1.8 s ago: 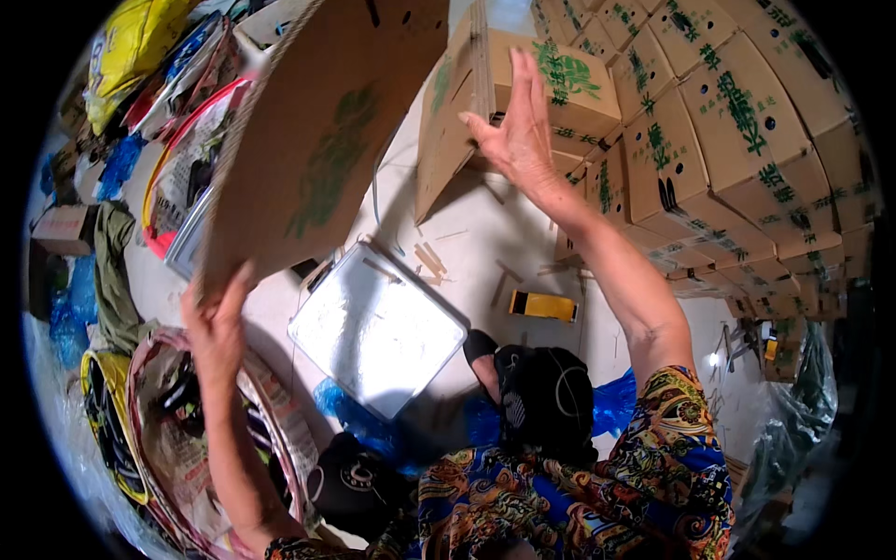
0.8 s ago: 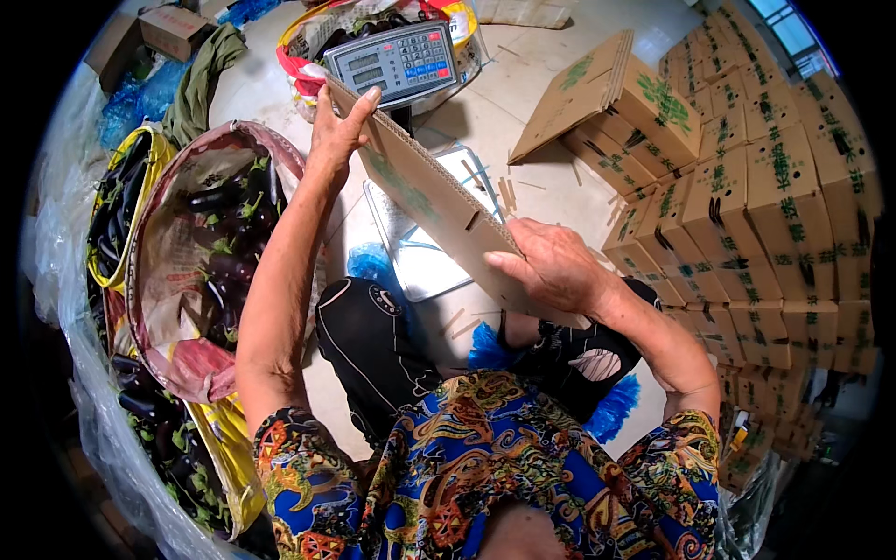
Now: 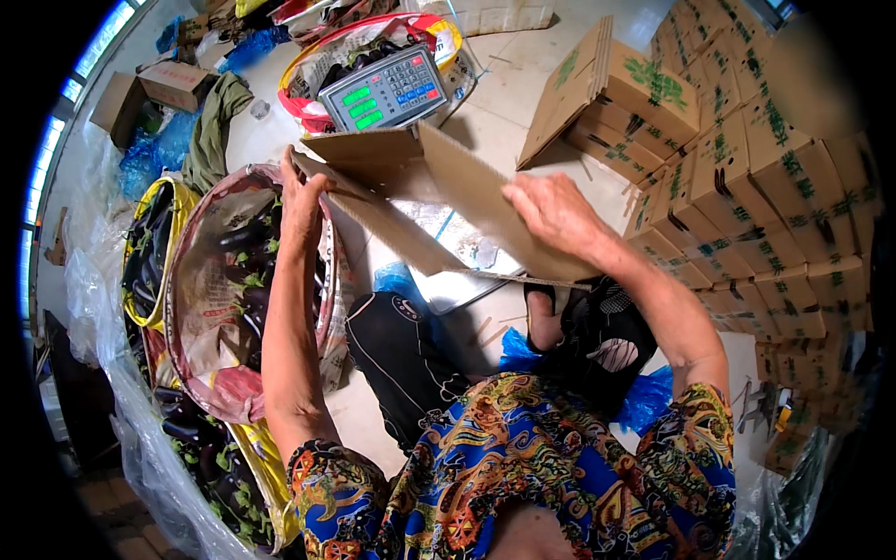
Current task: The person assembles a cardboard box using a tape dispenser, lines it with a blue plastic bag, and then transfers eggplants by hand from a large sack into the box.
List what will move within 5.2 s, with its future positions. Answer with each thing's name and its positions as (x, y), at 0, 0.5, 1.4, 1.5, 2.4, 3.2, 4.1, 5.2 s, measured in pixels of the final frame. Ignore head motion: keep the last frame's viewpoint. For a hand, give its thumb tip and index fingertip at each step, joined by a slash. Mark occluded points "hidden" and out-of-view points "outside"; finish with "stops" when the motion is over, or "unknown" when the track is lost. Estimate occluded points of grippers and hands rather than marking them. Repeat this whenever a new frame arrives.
brown cardboard box with green print: (434, 203) (458, 238) (461, 230) (460, 238) (459, 232) (456, 229) (457, 241) (444, 245)
yellow tape dispenser: (594, 263) (594, 263) (594, 263) (594, 263) (594, 263) (594, 263) hidden (620, 198)
left hand: (326, 176)/(307, 145) (379, 214)/(356, 213) (408, 221)/(409, 224) (410, 221)/(410, 223) (362, 163)/(362, 162) (383, 164)/(376, 153) (373, 169)/(376, 167) (374, 166)/(373, 170)
right hand: (509, 190)/(520, 200) (452, 149)/(472, 150) (535, 172)/(531, 167) (522, 197)/(519, 184) (483, 194)/(508, 162) (520, 162)/(527, 136) (507, 179)/(525, 163) (623, 218)/(626, 202)

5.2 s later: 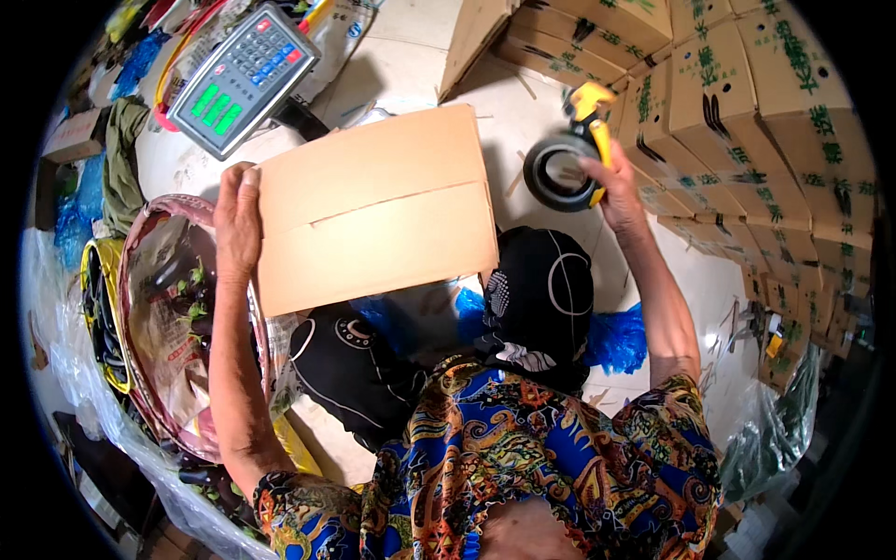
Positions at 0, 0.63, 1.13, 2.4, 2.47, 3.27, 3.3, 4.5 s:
brown cardboard box with green print: (375, 210) (408, 191) (421, 200) (421, 200) (421, 200) (421, 200) (421, 200) (389, 218)
yellow tape dispenser: (577, 147) (265, 223) (226, 259) (189, 279) (186, 281) (174, 301) (177, 301) (187, 313)
left hand: (252, 173)/(256, 173) (275, 164)/(261, 152) (298, 177)/(328, 174) (216, 242)/(226, 250) (230, 236)/(237, 247) (324, 227)/(326, 239) (326, 232)/(328, 243) (294, 145)/(273, 133)
right hand: (583, 161)/(585, 135) (409, 203)/(413, 123) (417, 209)/(407, 124) (411, 220)/(383, 135) (407, 221)/(380, 138) (369, 226)/(354, 160) (369, 228)/(353, 161) (442, 209)/(420, 155)

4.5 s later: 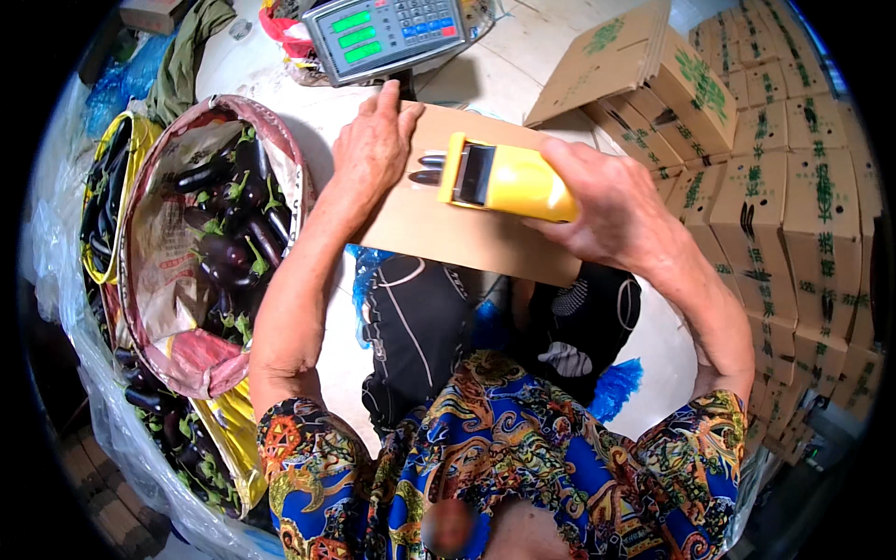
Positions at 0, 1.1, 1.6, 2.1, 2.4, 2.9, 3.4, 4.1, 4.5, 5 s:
brown cardboard box with green print: (469, 210) (472, 198) (474, 199) (471, 197) (470, 191) (420, 193) (463, 202) (452, 207) (442, 212) (442, 216)
yellow tape dispenser: (504, 179) (595, 252) (604, 256) (573, 244) (593, 273) stops
left hand: (415, 108)/(393, 89) (391, 110)/(376, 95) (394, 108)/(379, 93) (383, 107)/(371, 95) (380, 105)/(371, 91) (306, 105)/(303, 103) (305, 132)/(316, 133) (368, 153)/(376, 153) (372, 196)/(369, 193) (306, 153)/(292, 138)
right hand: (548, 217)/(552, 167) (592, 274)/(606, 244) (609, 279)/(621, 253) (564, 252)/(573, 237) (570, 234)/(579, 223) (508, 177)/(505, 173) (580, 178)/(556, 151) (521, 173)/(516, 179) (511, 185)/(492, 193) (551, 196)/(561, 173)

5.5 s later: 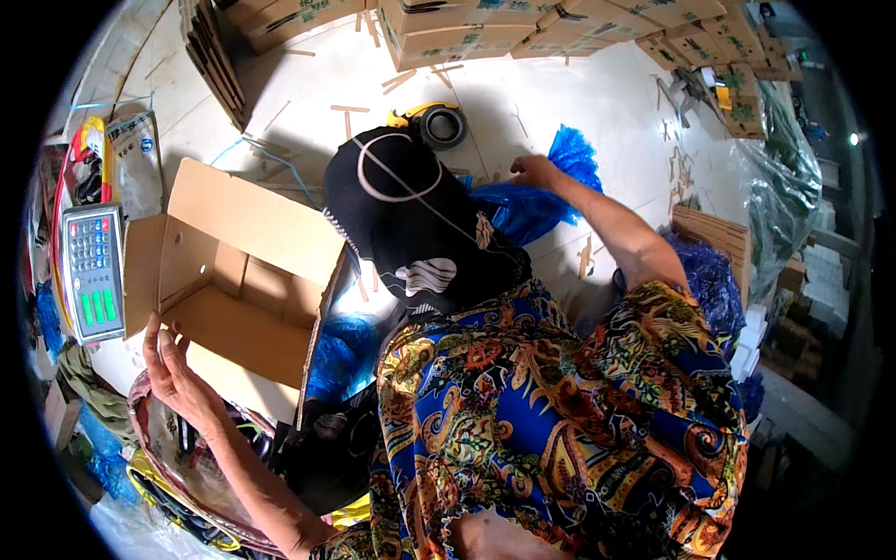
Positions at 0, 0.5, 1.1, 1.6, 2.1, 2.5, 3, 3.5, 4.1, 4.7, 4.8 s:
blue plastic bag: hidden hidden (507, 164) (276, 146) (181, 268) (166, 315) (204, 244) (185, 284) (222, 421) (209, 352) (207, 360)
bundle of blue plastic bags: (539, 196) (532, 195) (550, 193) (504, 277) (525, 174) (538, 216) stops
left hand: (159, 338)/(154, 318) (185, 331)/(186, 314) (288, 269)/(287, 240) (221, 140)/(234, 132) (124, 327)/(119, 305) (117, 356)/(117, 291) (184, 336)/(178, 325) (120, 355)/(117, 328) (120, 416)/(103, 377) (123, 341)/(109, 320) (120, 357)/(99, 354)
right hand: (507, 182)/(511, 172) (493, 210)/(491, 200) (517, 138)/(515, 137) (373, 63)/(287, 55) (538, 121)/(535, 118) (250, 227)/(240, 231) (164, 177)/(169, 165) (232, 248)/(220, 232) (246, 310)/(229, 279) (149, 328)/(149, 315) (146, 323)/(144, 307)

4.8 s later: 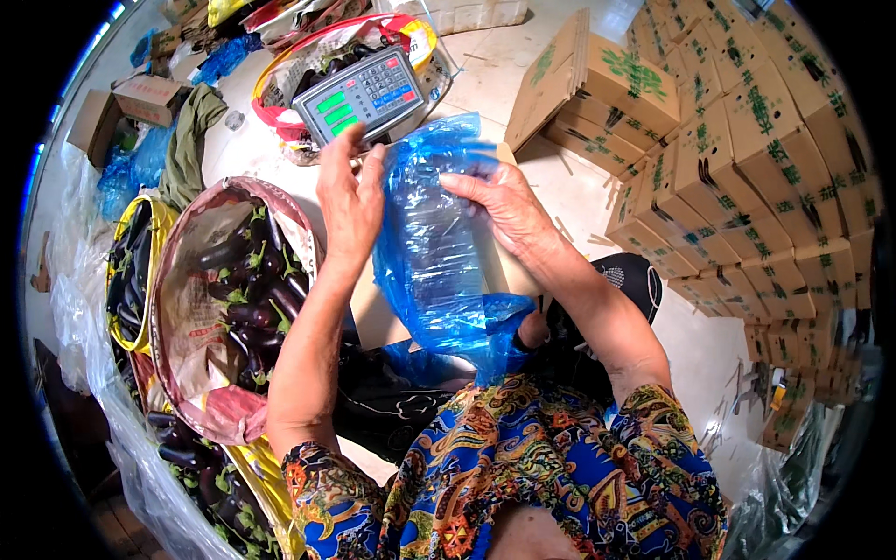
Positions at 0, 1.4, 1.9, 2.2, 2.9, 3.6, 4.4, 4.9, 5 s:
blue plastic bag: (437, 245) (433, 237) (436, 224) (433, 215) (443, 201) (446, 253) (443, 260) (450, 249) (461, 243)
left hand: (387, 151)/(373, 125) (283, 178)/(284, 190) (325, 255)/(328, 254) (314, 242)/(314, 239) (423, 247)/(424, 237) (418, 399)/(423, 390) (371, 300)/(370, 303) (383, 216)/(388, 206) (366, 202)/(367, 192)
right hand: (455, 175)/(448, 168) (549, 118)/(550, 122) (538, 182)/(539, 185) (575, 156)/(574, 147) (477, 269)/(464, 240) (539, 346)/(527, 340) (501, 276)/(500, 255) (573, 230)/(558, 227) (594, 213)/(585, 208)

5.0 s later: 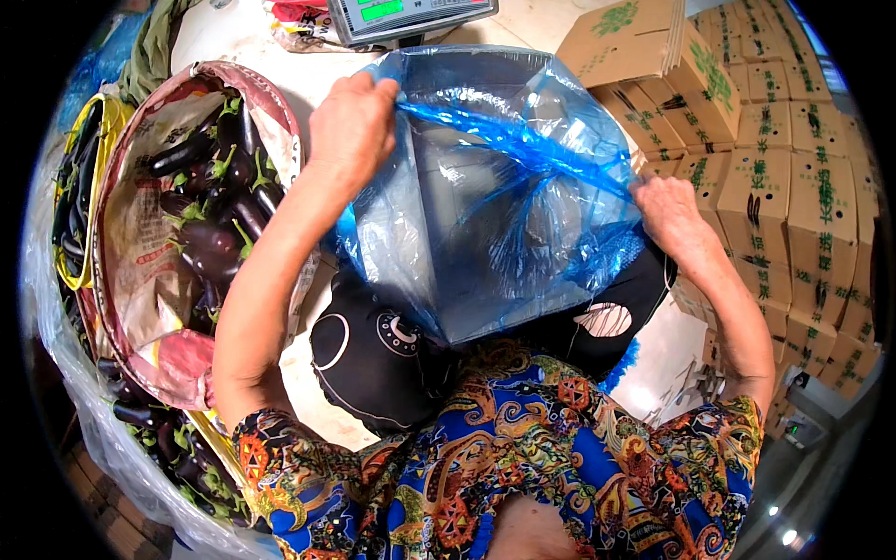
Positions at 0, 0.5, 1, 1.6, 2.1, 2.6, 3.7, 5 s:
blue plastic bag: (490, 189) (487, 176) (502, 195) (507, 196) (473, 191) stops
dark purple eggplant: (272, 203) (272, 203) (272, 203) (289, 208) (284, 182) (507, 236) hidden hidden
dark purple eggplant: (252, 220) (252, 220) (252, 220) (252, 220) (252, 220) (252, 220) (239, 135) hidden
left hand: (381, 115)/(386, 101) (410, 188)/(406, 147) (316, 277)/(317, 264) (322, 234)/(296, 234) (279, 268)/(300, 218) (241, 212)/(241, 205) (254, 140)/(230, 146) (266, 194)/(264, 186)
right hand: (647, 204)/(639, 195) (463, 264)/(463, 258) (470, 299)/(473, 290) (500, 243)/(503, 240) (392, 203)/(382, 171) (481, 223)/(495, 190) (464, 205)/(454, 215) (488, 227)/(488, 222)

